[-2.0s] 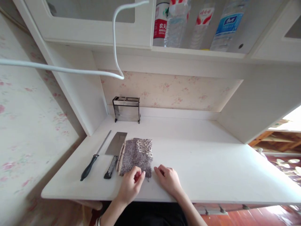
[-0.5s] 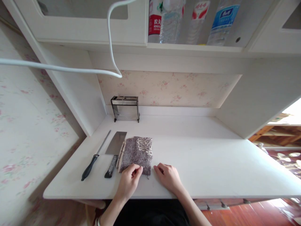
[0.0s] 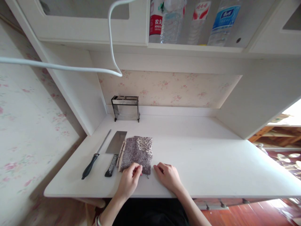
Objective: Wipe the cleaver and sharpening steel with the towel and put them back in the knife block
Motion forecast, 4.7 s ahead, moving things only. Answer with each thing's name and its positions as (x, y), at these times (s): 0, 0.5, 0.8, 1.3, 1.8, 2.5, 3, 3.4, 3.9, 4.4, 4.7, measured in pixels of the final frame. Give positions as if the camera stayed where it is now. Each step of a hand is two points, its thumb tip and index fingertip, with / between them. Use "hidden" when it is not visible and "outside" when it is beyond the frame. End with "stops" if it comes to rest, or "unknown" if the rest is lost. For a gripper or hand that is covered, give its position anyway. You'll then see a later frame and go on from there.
black-framed metal knife block: (126, 108) (126, 108) (126, 108) (126, 108) (126, 108) (126, 108) (127, 104) (136, 104) (158, 105) stops
left hand: (141, 168)/(142, 172) (144, 170)/(143, 176) (144, 171)/(143, 177) (144, 171)/(143, 177) (145, 171)/(143, 177) (121, 124)/(123, 124) unknown
right hand: (156, 165)/(159, 173) (156, 166)/(159, 174) (156, 165)/(159, 173) (157, 166)/(160, 173) (157, 166)/(160, 173) (162, 131)/(160, 132) (134, 110)/(140, 105) unknown

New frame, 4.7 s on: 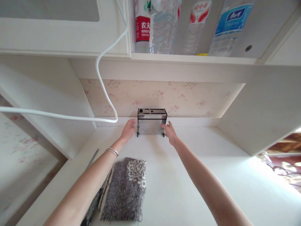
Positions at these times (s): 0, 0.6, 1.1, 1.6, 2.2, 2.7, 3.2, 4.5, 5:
steel cleaver with dark handle: (94, 204) (94, 204) (84, 205) (109, 178) (149, 165) (149, 161) (158, 164) (150, 177) (129, 159)
gray-brown patterned towel: (125, 190) (125, 190) (135, 182) (151, 163) (162, 168) (157, 169) (163, 167) (186, 163) (167, 159)
left hand: (135, 129)/(136, 122) (88, 206)/(89, 200) (99, 203)/(94, 205) (120, 187)/(119, 189) (147, 185)/(147, 184) (143, 190)/(148, 182) (142, 192)/(147, 186) (137, 182)/(139, 174) (120, 172)/(128, 175)
right hand: (160, 127)/(165, 123) (139, 185)/(139, 189) (139, 177)/(139, 172) (156, 168)/(157, 157) (165, 168)/(160, 165) (150, 174)/(150, 168) (155, 170)/(155, 165) (184, 159)/(183, 154) (169, 163)/(168, 157)

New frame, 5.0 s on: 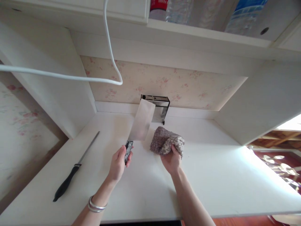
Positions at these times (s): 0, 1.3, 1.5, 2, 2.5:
steel cleaver with dark handle: (140, 127) (153, 143) (156, 147) (154, 151) (144, 138)
gray-brown patterned towel: (167, 142) (170, 148) (179, 146) (185, 144) (191, 144)
left hand: (125, 147)/(132, 151) (136, 150)/(140, 157) (137, 152)/(140, 160) (136, 154)/(138, 164) (137, 150)/(136, 153)
right hand: (170, 144)/(169, 139) (163, 145)/(165, 140) (172, 142)/(173, 138) (181, 141)/(181, 136) (200, 147)/(192, 137)

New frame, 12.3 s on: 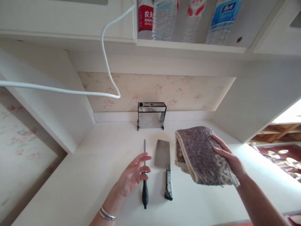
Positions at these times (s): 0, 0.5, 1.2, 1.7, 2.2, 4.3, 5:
steel cleaver with dark handle: (163, 161) (163, 161) (163, 161) (165, 154) (178, 122) (162, 101) (161, 102)
black-handled sharpening steel: (145, 174) (145, 174) (145, 174) (145, 174) (145, 174) (145, 174) (146, 152)
gray-brown patterned towel: (203, 156) (212, 165) (205, 139) stops
left hand: (142, 163)/(146, 154) (140, 156)/(143, 157) (143, 156)/(143, 160) (141, 154)/(142, 159) (141, 154)/(143, 160) unknown
right hand: (211, 147)/(209, 137) (216, 160)/(213, 152) (179, 178)/(165, 169) (180, 172)/(172, 173) (184, 118)/(184, 117) (157, 101)/(159, 103) (173, 135)/(171, 135)

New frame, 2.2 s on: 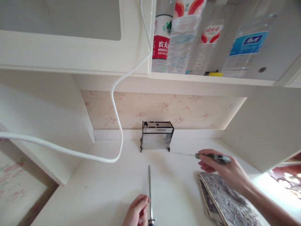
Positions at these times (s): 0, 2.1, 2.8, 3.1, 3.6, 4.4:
steel cleaver with dark handle: (192, 155) (169, 122) stops
black-handled sharpening steel: (151, 213) (151, 213) (151, 185) (151, 146) (142, 108) (158, 108)
right hand: (202, 157)/(200, 152) (164, 123)/(167, 124) (183, 164)/(180, 162) (185, 176)/(181, 175) stops

